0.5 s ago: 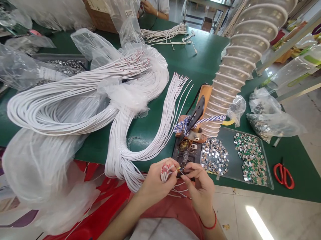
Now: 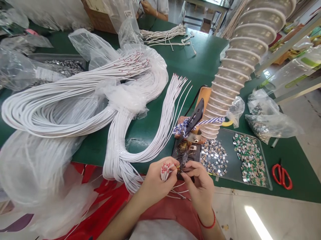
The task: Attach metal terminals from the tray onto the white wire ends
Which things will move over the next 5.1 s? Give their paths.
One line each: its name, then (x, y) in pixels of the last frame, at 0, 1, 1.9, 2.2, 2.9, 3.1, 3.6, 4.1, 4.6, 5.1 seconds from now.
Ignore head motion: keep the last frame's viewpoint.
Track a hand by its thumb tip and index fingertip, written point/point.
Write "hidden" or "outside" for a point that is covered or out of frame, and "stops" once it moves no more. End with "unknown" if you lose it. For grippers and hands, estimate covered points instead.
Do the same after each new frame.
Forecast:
bundle of white wires with red tips: (165, 172) (166, 173) (164, 173) (164, 174) (163, 186) (167, 191) (166, 186) (167, 189) (165, 188) (156, 179)
small metal terminal: (181, 171) (183, 174) (180, 171) (180, 171) (183, 182) (184, 187) hidden hidden hidden hidden
left hand: (173, 171)/(176, 176) (173, 171)/(173, 178) (174, 171)/(175, 177) (175, 171)/(175, 177) (178, 181)/(179, 189) (181, 186)/(182, 198) (180, 183)/(184, 195) (185, 188)/(180, 203) (181, 179)/(180, 190) (175, 177)/(173, 186)
right hand: (184, 173)/(185, 179) (191, 174)/(189, 177) (184, 175)/(182, 180) (184, 174)/(183, 180) (186, 183)/(185, 185) (188, 184)/(186, 185) (198, 194)/(196, 200) (183, 186)/(181, 189) (183, 180)/(184, 192) (182, 180)/(180, 186)

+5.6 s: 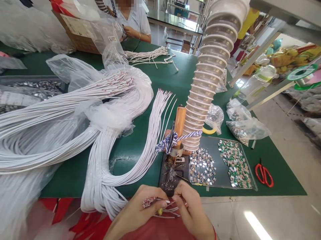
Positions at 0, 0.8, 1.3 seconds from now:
small metal terminal: hidden (201, 168) (175, 192)
left hand: (168, 198)/(165, 210) (170, 200)/(173, 205) (171, 196)/(174, 201)
right hand: (175, 193)/(175, 205) (202, 166)/(202, 170) (178, 188)/(175, 194)

